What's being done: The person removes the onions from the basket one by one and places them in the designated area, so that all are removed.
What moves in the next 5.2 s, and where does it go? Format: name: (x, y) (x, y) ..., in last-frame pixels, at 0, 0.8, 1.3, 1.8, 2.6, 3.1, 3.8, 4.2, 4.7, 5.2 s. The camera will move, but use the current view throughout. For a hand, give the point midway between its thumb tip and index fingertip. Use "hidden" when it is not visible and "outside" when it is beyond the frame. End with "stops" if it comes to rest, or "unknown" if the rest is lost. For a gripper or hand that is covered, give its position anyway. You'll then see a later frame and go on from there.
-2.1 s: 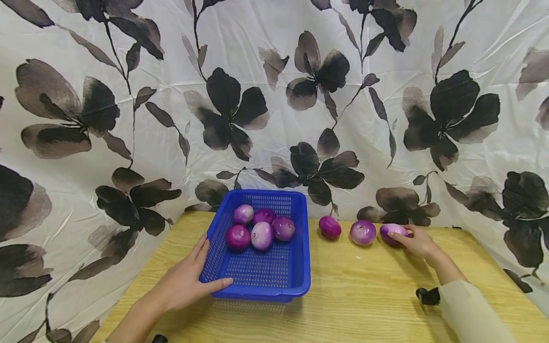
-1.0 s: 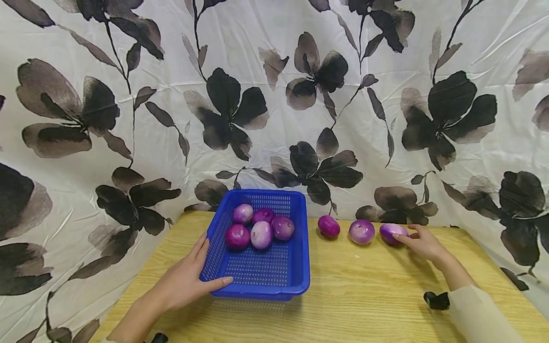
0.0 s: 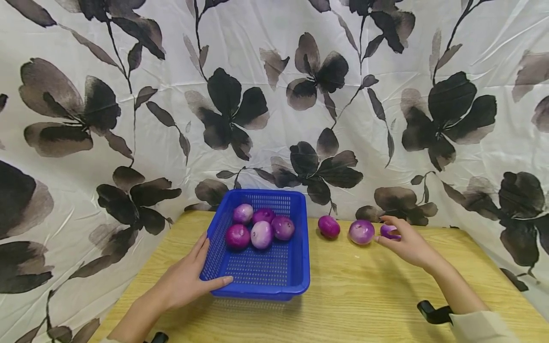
pale lilac oval onion: (262, 235) (262, 235) (262, 235) (262, 235) (259, 245) (259, 249) (253, 246) (265, 241) (289, 235) (309, 234)
right hand: (368, 227) (315, 231) (283, 231) (262, 235) (252, 245) (249, 246) (246, 242) (257, 237) (280, 231) (301, 230)

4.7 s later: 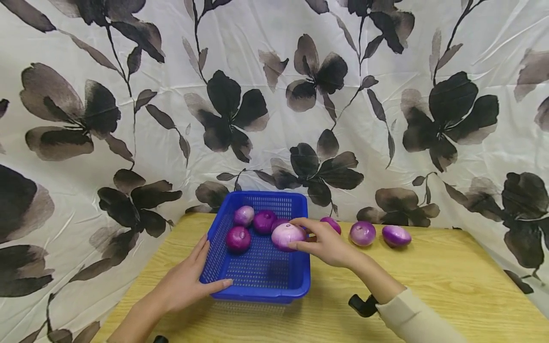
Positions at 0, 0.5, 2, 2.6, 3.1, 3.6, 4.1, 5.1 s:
pale lilac oval onion: (289, 237) (308, 236) (333, 257) stops
right hand: (280, 233) (300, 232) (326, 249) (328, 249) (327, 250) (328, 249) (334, 245) (290, 227)

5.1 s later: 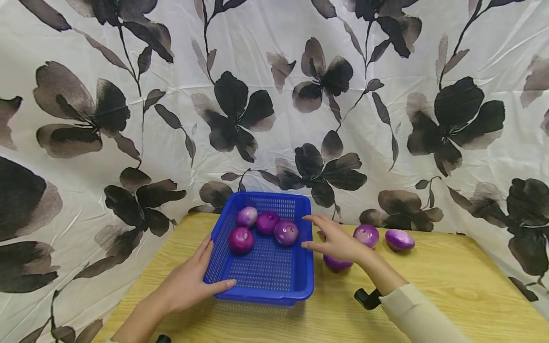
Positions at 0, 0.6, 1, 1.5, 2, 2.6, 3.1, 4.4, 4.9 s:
mauve round onion: (287, 232) (287, 232) (284, 231) (279, 243) (275, 249) (273, 240) (289, 233) (350, 244) (370, 246)
right hand: (294, 229) (279, 225) (271, 229) (268, 242) (262, 250) (258, 240) (277, 233) (335, 242) (355, 244)

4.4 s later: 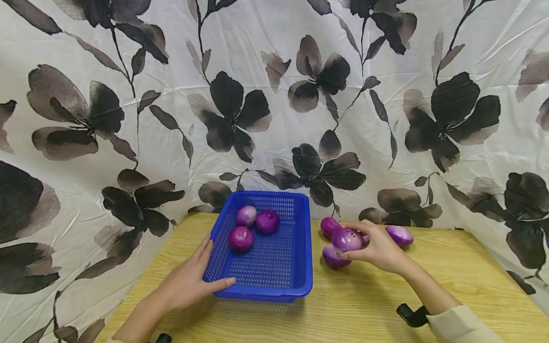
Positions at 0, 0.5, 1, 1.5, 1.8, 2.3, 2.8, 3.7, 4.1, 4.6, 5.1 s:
mauve round onion: (347, 242) (367, 244) (370, 250) (369, 254) stops
right hand: (333, 240) (353, 242) (357, 249) (358, 251) (358, 252) (360, 253) (367, 247) (325, 234) (295, 230) (260, 222) (240, 215)

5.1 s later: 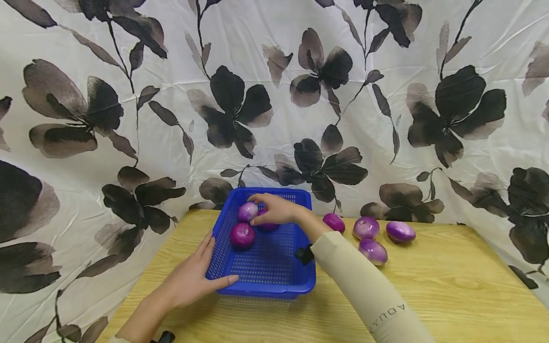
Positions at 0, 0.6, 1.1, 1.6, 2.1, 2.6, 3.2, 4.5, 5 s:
bright magenta onion: (242, 235) (241, 235) (240, 238) (239, 235) (260, 218) (286, 218) (313, 230) (398, 238) (411, 248)
right hand: (242, 212) (239, 231) (233, 237) (230, 234) (250, 218) (275, 215) (300, 227) (382, 234) (395, 242)

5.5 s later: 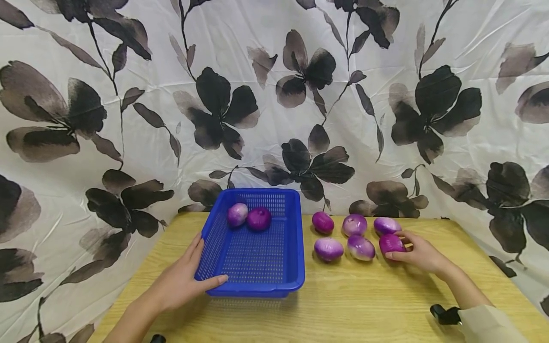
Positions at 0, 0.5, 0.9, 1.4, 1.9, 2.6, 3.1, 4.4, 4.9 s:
right hand: (381, 244) (381, 244) (383, 244) (383, 239) (358, 233) (307, 220) (266, 209) (245, 224) (247, 221)

